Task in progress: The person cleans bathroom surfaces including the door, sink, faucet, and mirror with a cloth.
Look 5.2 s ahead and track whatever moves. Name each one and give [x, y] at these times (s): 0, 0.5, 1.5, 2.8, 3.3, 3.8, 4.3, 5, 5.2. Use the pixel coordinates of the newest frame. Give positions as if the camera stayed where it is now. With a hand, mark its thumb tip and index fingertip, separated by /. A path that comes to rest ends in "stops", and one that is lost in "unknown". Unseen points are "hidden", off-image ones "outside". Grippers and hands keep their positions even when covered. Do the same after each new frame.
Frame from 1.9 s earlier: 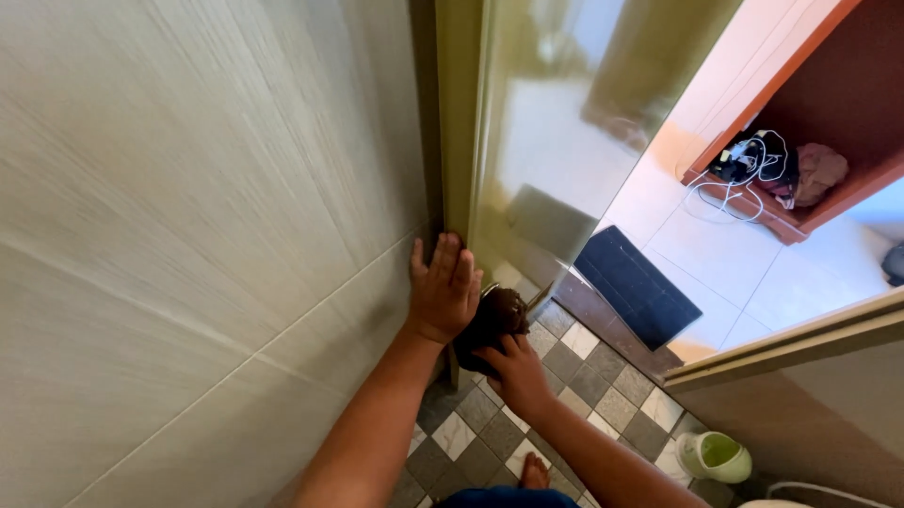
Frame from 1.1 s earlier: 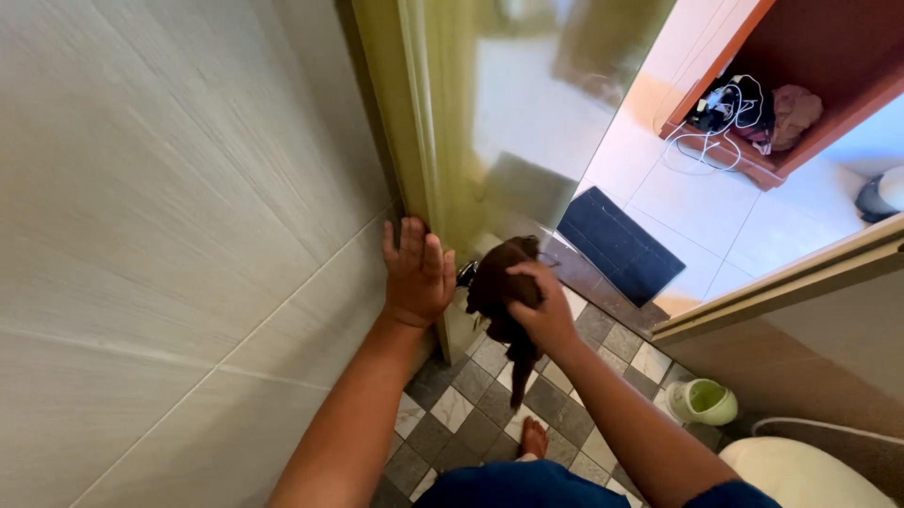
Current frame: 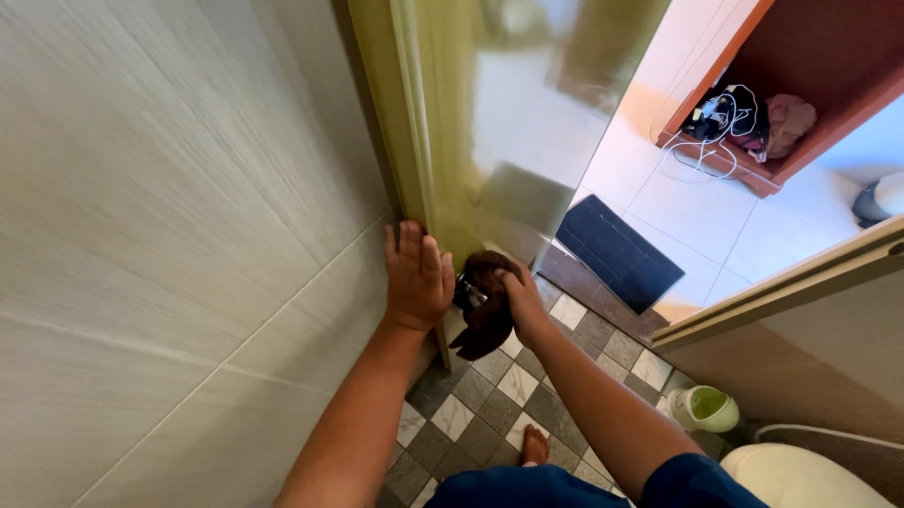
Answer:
dark brown cloth: [486, 301] [468, 339] [492, 261] [521, 223] [539, 217] [603, 154] [513, 278] [475, 420] [432, 467]
left hand: [448, 257]/[427, 239] [450, 257]/[429, 238] [452, 262]/[432, 244] [452, 262]/[431, 244] [448, 267]/[429, 253] [436, 283]/[419, 270] [441, 271]/[428, 259] [420, 406]/[395, 374] outside
right hand: [498, 275]/[496, 259] [506, 296]/[474, 304] [489, 291]/[508, 246] [514, 241]/[540, 204] [546, 204]/[574, 179] [618, 125]/[634, 113] [522, 255]/[533, 243] [457, 401]/[446, 387] [413, 447]/[404, 428]

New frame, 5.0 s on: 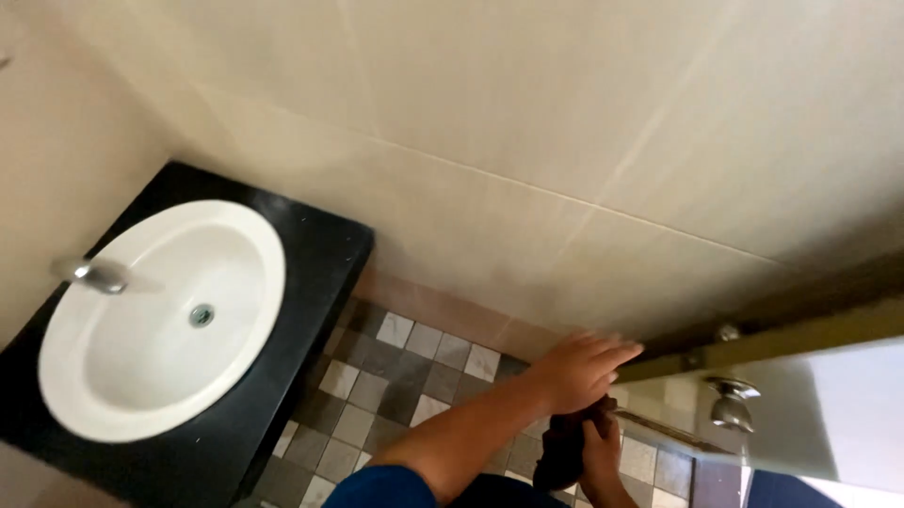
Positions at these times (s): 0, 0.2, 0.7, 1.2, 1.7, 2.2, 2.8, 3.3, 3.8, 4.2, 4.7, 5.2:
dark brown cloth: [569, 442] [518, 407] [269, 317] [311, 295] [347, 239] [260, 342] [279, 327] [354, 239] [264, 345] [296, 289] [293, 231] [246, 201]
left hand: [611, 382]/[635, 350] [428, 436]/[443, 411] [252, 456]/[256, 428] [230, 455]/[224, 436] [211, 442]/[175, 445] [215, 442]/[179, 439] [215, 443]/[182, 437] [220, 441]/[185, 435] [218, 445]/[185, 439] [196, 394]/[166, 383] [148, 362]/[118, 351] [144, 364]/[119, 350]
right hand: [584, 419]/[587, 403] [533, 385]/[540, 371] [295, 356]/[270, 328] [323, 323]/[296, 304] [336, 272]/[323, 248] [240, 390]/[206, 378] [286, 351]/[258, 328] [339, 269]/[326, 247] [234, 392]/[202, 376] [291, 302]/[273, 287] [287, 228]/[267, 205] [223, 189]/[205, 168]

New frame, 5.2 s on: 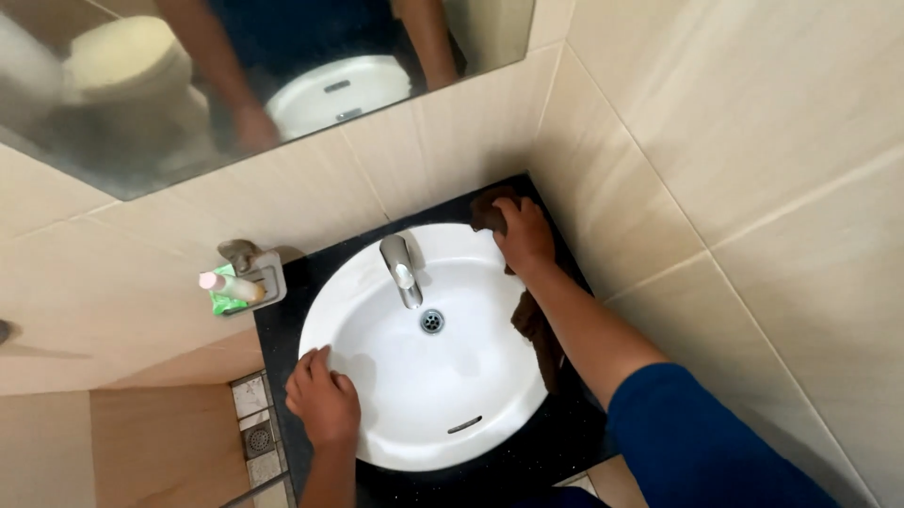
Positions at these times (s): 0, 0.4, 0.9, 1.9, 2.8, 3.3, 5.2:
dark brown cloth: [511, 261] [521, 273] [481, 227] [463, 249] [505, 263] [459, 260] [340, 284]
left hand: [334, 375]/[324, 347] [334, 373]/[324, 346] [336, 371]/[324, 345] [335, 375]/[325, 348] [335, 377]/[324, 351] [336, 377]/[325, 350] [278, 494]/[282, 470]
right hand: [498, 234]/[497, 204] [514, 274]/[515, 243] [436, 215]/[443, 188] [443, 271]/[429, 247] [470, 264]/[464, 237] [458, 279]/[441, 243] [320, 306]/[317, 274]

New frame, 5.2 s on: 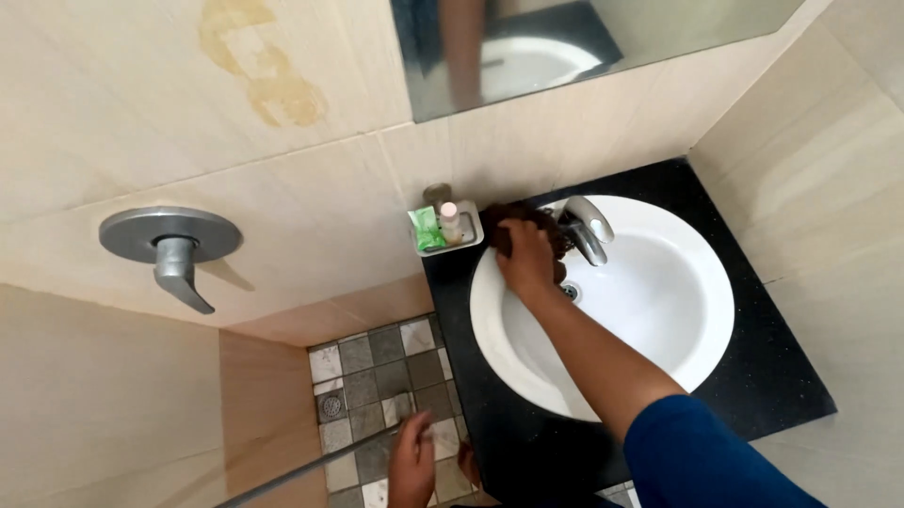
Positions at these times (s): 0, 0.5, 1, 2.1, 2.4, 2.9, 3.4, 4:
dark brown cloth: [524, 236] [514, 351] [517, 347] [511, 38] [606, 22] outside [487, 69] [805, 30]
right hand: [500, 255]/[505, 224] [500, 402]/[490, 368] [499, 392]/[492, 357] [492, 76]/[520, 23] [603, 39]/outside outside [459, 118]/[466, 86] outside

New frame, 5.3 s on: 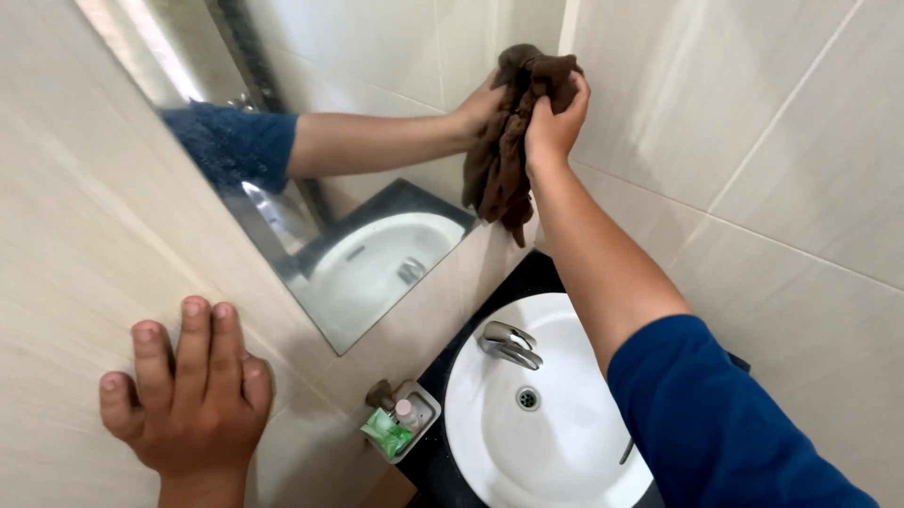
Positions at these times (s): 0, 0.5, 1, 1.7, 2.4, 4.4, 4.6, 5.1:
dark brown cloth: [533, 124] [427, 195] [394, 158] [548, 51] [414, 50] outside outside [488, 55]
left hand: [244, 352]/[219, 313] [243, 357]/[211, 310] [247, 357]/[218, 311] [259, 346]/[230, 308] [254, 341]/[234, 310] [255, 365]/[235, 323] [248, 362]/[236, 319] [259, 376]/[237, 331]
right hand: [545, 92]/[569, 64] [413, 230]/[434, 195] [395, 200]/[398, 156] [539, 59]/[569, 26] [421, 75]/outside outside [167, 24]/outside outside

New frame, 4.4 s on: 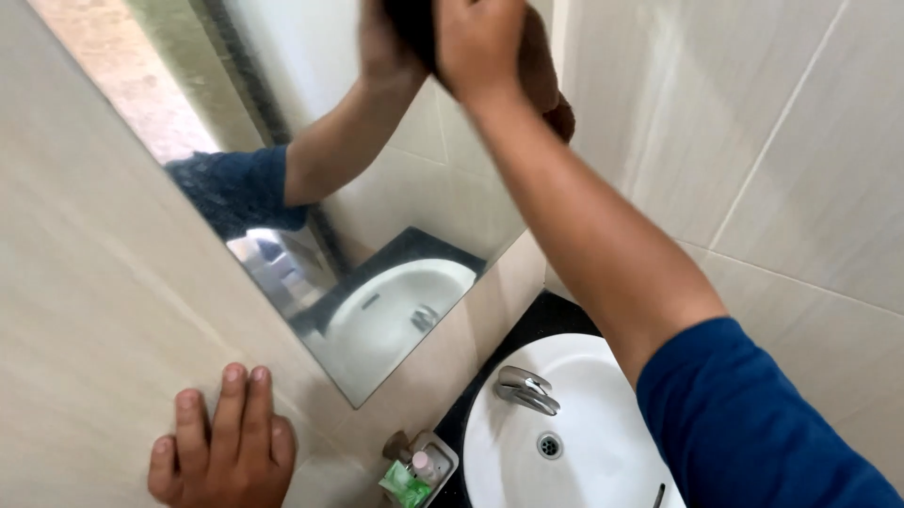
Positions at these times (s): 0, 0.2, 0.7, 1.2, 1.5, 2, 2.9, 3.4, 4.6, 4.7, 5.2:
dark brown cloth: [520, 59] [243, 90] [479, 126] [505, 68] [242, 176] [451, 112] [271, 258] [507, 156] [507, 211] [530, 199] [395, 298]
left hand: [272, 418]/[255, 378] [265, 416]/[255, 374] [275, 429]/[256, 386] [276, 407]/[262, 370] [264, 402]/[251, 365] [265, 416]/[249, 377] [259, 406]/[249, 366] [272, 412]/[254, 371] [271, 406]/[254, 366] [270, 403]/[255, 367] [268, 399]/[257, 358]
right hand: outside [209, 131]/[152, 60] [461, 12]/[472, 7] [497, 27]/[522, 1] [253, 232]/[239, 201] [461, 120]/[465, 75] [285, 304]/[257, 313] [513, 157]/[528, 117] [510, 215]/[523, 182] [533, 190]/[553, 168] [402, 343]/[399, 331]

